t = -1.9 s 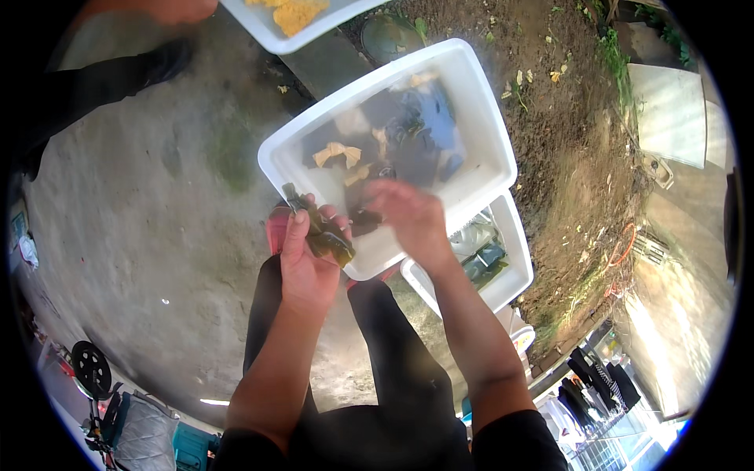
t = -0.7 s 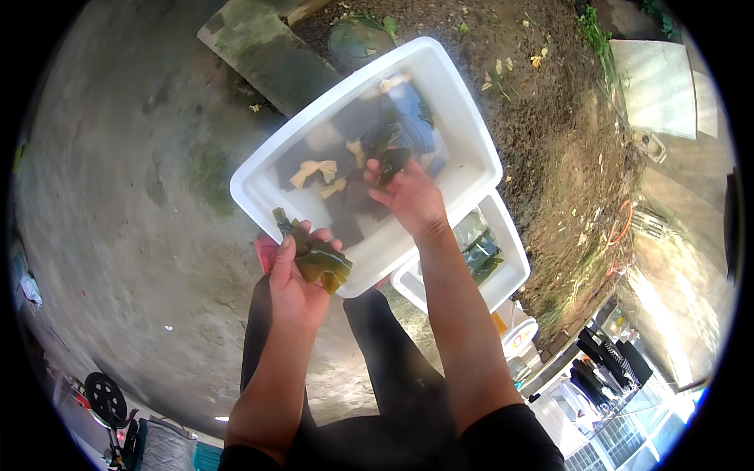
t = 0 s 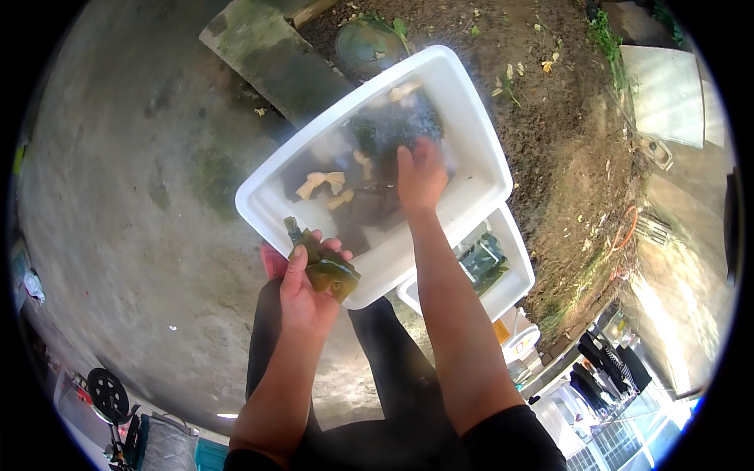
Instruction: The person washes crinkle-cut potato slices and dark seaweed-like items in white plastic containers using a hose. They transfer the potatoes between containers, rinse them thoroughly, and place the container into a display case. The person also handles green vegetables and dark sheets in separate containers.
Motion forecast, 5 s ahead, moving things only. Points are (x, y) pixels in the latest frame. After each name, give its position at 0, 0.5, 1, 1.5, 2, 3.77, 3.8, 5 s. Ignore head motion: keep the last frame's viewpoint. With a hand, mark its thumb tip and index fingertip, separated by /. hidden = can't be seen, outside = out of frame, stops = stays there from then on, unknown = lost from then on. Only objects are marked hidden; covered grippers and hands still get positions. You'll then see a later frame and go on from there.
bunch of green kelp pieces: (325, 267) (329, 251) (338, 255) (339, 259) (333, 259) (278, 420) (267, 426) hidden
left hand: (296, 248)/(317, 236) (302, 239)/(319, 225) (340, 240)/(347, 234) (343, 246)/(347, 238) (333, 247)/(341, 237) (286, 430)/(279, 404) (273, 439)/(268, 413) unknown
right hand: (405, 152)/(417, 141) (367, 215)/(371, 193) (414, 135)/(425, 118) (417, 162)/(413, 146) (380, 144)/(386, 124) (333, 418)/(320, 399) (319, 424)/(307, 406) (58, 268)/(56, 244)

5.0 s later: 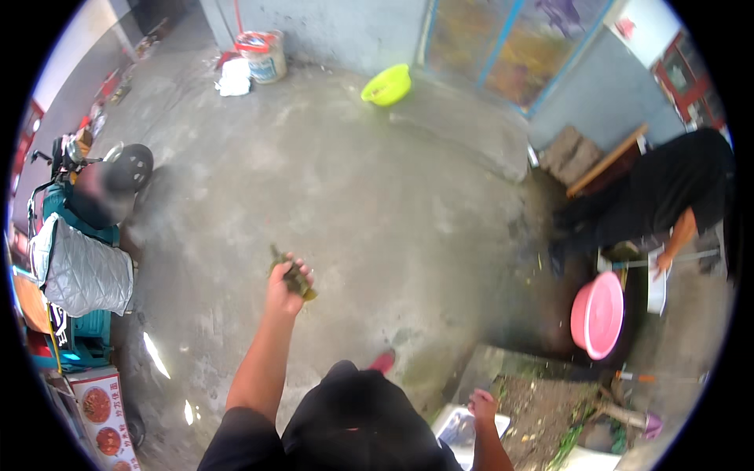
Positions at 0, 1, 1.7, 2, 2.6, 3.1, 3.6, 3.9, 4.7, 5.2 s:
left hand: (289, 264)/(289, 257) (255, 122)/(257, 129) (281, 217)/(281, 220) (372, 270)/(369, 274) (459, 317)/(451, 317) (447, 339)/(444, 336) (502, 337)/(498, 334) (502, 349)/(501, 345) (467, 392)/(476, 385) (470, 405)/(479, 399)
right hand: (472, 397)/(475, 392) (422, 261)/(424, 261) (421, 411)/(420, 409) outside outside outside outside outside outside outside

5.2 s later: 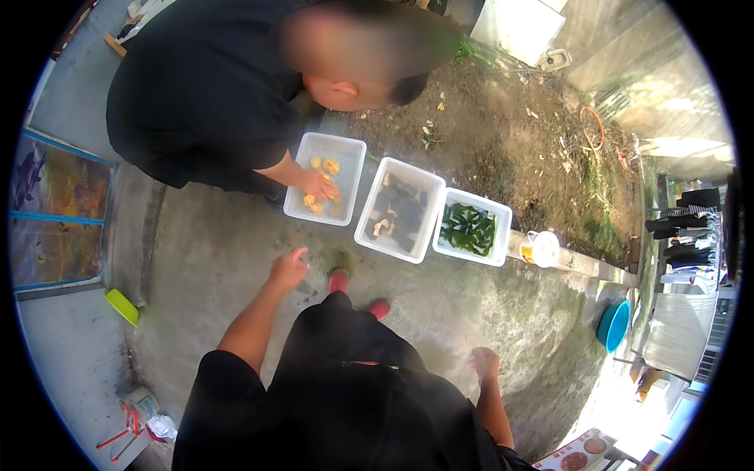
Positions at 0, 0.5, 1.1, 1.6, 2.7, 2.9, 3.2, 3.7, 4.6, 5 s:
left hand: (307, 268)/(305, 251) (313, 224)/(316, 200) (309, 239)/(314, 214) (306, 244)/(308, 218) (289, 256)/(288, 233) (287, 264)/(282, 244) (292, 305)/(283, 291) (338, 265)/(321, 234) (335, 327)/(330, 314) (342, 324)/(335, 305)
right hand: (474, 351)/(473, 352) (482, 352)/(481, 351) (480, 357)/(478, 356) (484, 360)/(482, 360) (488, 349)/(486, 348) (492, 352)/(490, 352) (512, 349)/(510, 348) (536, 343)/(535, 343) (538, 365)/(545, 355) (555, 410)/(554, 406)

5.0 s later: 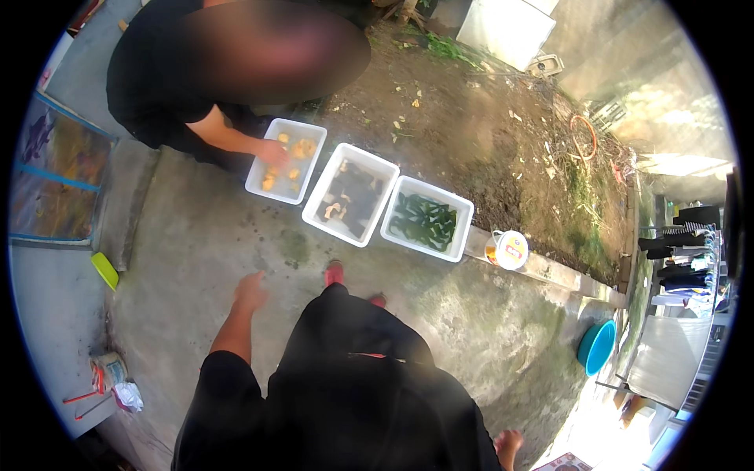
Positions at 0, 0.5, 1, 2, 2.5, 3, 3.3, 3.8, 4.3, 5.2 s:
single green kelp strip: hidden hidden hidden (349, 181) (349, 181) (349, 181) (345, 182) (343, 180) (346, 197) (356, 204)
left hand: (263, 291)/(261, 273) (254, 293)/(251, 295) (279, 256)/(271, 260) (394, 262)/(393, 257) (398, 245)/(398, 241) (395, 244)/(395, 239) (395, 246)/(394, 242) (392, 242)/(393, 239) (343, 213)/(345, 212) (349, 219)/(349, 218)
right hand: (507, 430)/(507, 426) (467, 373)/(470, 363) (444, 307)/(447, 301) (360, 190)/(364, 189) (357, 187)/(361, 183) (350, 185)/(352, 179) (349, 187)/(351, 183) (350, 184)/(351, 181) (361, 204)/(358, 200) (375, 213)/(376, 210)

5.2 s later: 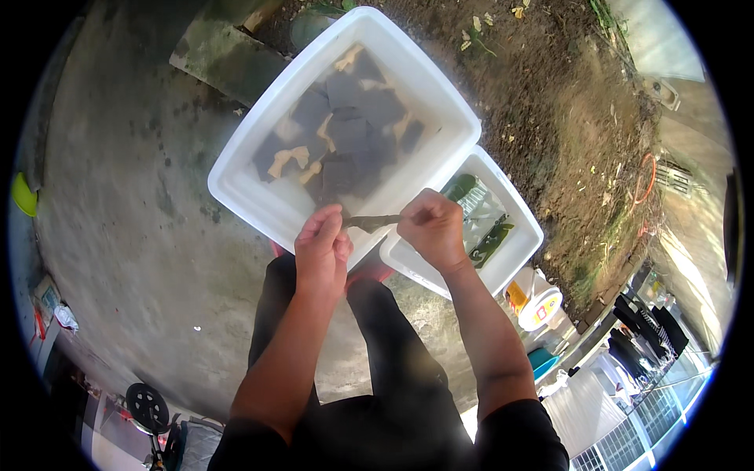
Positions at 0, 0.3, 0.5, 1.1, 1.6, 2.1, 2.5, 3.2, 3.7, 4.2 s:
single green kelp strip: (370, 221) (382, 239) (384, 239) (374, 207) (340, 80) stops
left hand: (336, 218)/(337, 209) (378, 251)/(384, 223) (385, 258)/(390, 244) (369, 240)/(366, 212) (349, 231)/(330, 200) (338, 235)/(328, 209) (345, 235)/(337, 212) (338, 242)/(332, 217) (343, 246)/(339, 223) (342, 250)/(337, 221)
right hand: (404, 220)/(408, 217) (395, 242)/(400, 237) (391, 251)/(398, 245) (404, 214)/(408, 210) (344, 136)/(365, 105) (369, 116)/(370, 96) (357, 156)/(362, 130) (358, 123)/(372, 87) (356, 144)/(373, 121) (338, 163)/(354, 147)

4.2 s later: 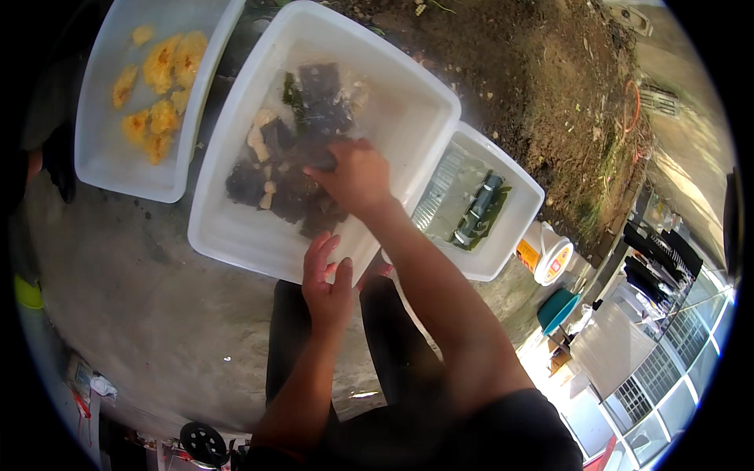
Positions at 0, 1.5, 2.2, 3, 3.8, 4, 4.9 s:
white plastic tub of dark sheets: (316, 145) (316, 145) (322, 148) (323, 152) (372, 201) (426, 235) (601, 280)
left hand: (344, 264)/(331, 236) (300, 273)/(304, 270) (212, 210)/(197, 192) (212, 201)/(201, 197) (240, 308)/(237, 288) (282, 344)/(281, 305) (489, 416)/(510, 379)
right hand: (315, 175)/(328, 152) (372, 245)/(373, 249) (354, 259)/(368, 257) (356, 257)/(360, 253) (435, 338)/(443, 294) (474, 362)/(483, 317) (562, 402)/(560, 357)

